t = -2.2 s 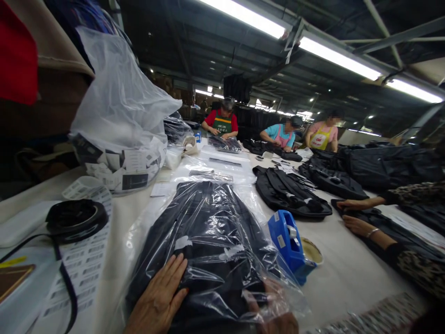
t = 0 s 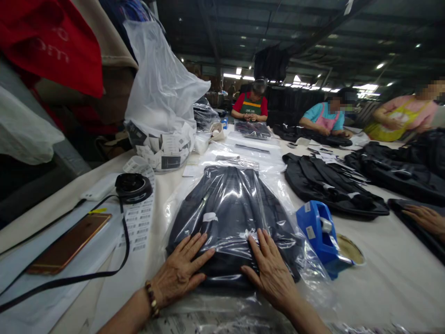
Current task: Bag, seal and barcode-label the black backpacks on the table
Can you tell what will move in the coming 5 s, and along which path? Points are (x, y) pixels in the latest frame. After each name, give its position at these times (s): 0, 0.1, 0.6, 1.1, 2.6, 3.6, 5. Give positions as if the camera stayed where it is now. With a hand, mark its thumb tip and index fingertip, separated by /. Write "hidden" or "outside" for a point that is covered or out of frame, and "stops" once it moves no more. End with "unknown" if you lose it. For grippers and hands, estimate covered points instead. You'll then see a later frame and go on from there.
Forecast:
black backpack in clear plastic bag: (231, 223) (231, 221) (231, 224) (233, 225) (236, 228) (238, 232) (235, 229)
left hand: (198, 267)/(214, 250) (201, 268)/(215, 248) (219, 288)/(233, 260) (214, 286)/(233, 262) (222, 285)/(221, 292) (215, 293)/(212, 297) (243, 286)/(258, 279)
right hand: (243, 264)/(249, 236) (243, 265)/(249, 236) (247, 270)/(249, 240) (280, 277)/(261, 265) (286, 305)/(291, 312) (310, 298)/(321, 308) (332, 270)/(332, 275)

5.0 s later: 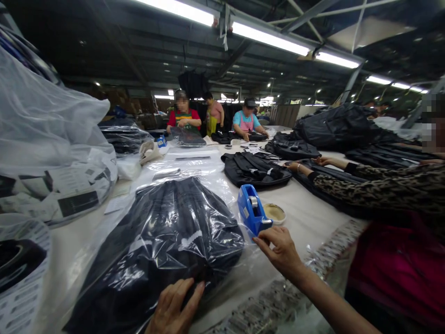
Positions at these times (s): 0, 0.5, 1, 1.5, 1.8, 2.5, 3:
black backpack in clear plastic bag: (167, 247) (165, 246) (166, 245) (162, 248) (158, 247) (160, 246) (162, 247)
left hand: (185, 307)/(201, 287) (185, 307)/(201, 286) (181, 305)/(200, 287) (181, 307)/(201, 288) (184, 309)/(201, 290) (182, 306)/(200, 288) (173, 324)/(184, 296)
right hand: (255, 237)/(258, 241) (257, 205)/(260, 215) (269, 236)/(268, 245) (257, 282)/(261, 290) (221, 277)/(225, 282) (228, 260)/(232, 253) (224, 299)/(206, 289)

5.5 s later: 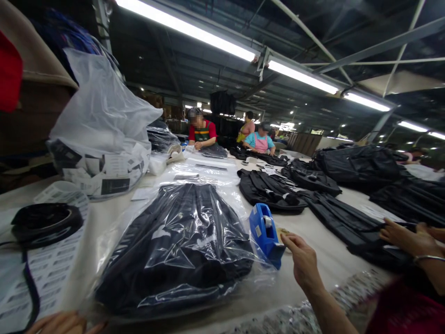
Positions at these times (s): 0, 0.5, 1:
right hand: (283, 238)/(283, 243) (281, 266)/(283, 270) unknown

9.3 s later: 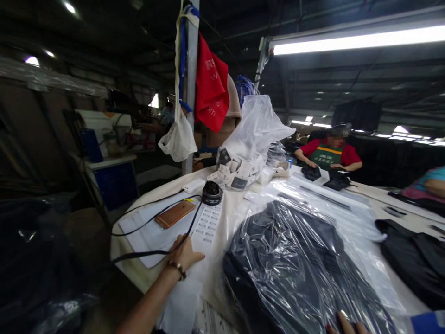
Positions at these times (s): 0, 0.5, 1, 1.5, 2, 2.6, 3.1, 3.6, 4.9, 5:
strip of barcode labels: (202, 241) (204, 239) (206, 232) (205, 231) (207, 230) (204, 226) stops
small white barcode sticker: hidden hidden hidden (210, 225) (221, 213) (258, 261) (291, 267) (303, 216) (299, 231) (299, 232)
left hand: (201, 256)/(192, 242) (203, 243)/(207, 239) (201, 239)/(209, 229) (202, 238)/(210, 229) (204, 236)/(209, 230) (258, 242)/(253, 255) (290, 254)/(279, 264) (309, 213)/(301, 215) (300, 229)/(299, 230) (299, 230)/(299, 231)

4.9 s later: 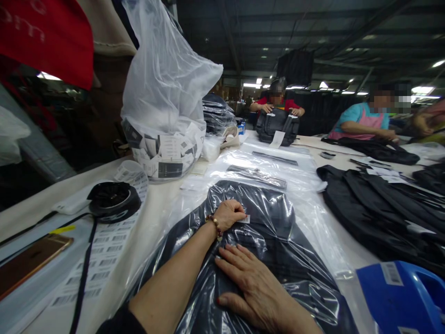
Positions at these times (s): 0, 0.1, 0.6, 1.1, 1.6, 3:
left hand: (245, 216)/(244, 217) (245, 217)/(244, 218) (243, 219)/(243, 217) (242, 223)/(247, 231) (221, 200)/(222, 205) (147, 241)/(142, 249)

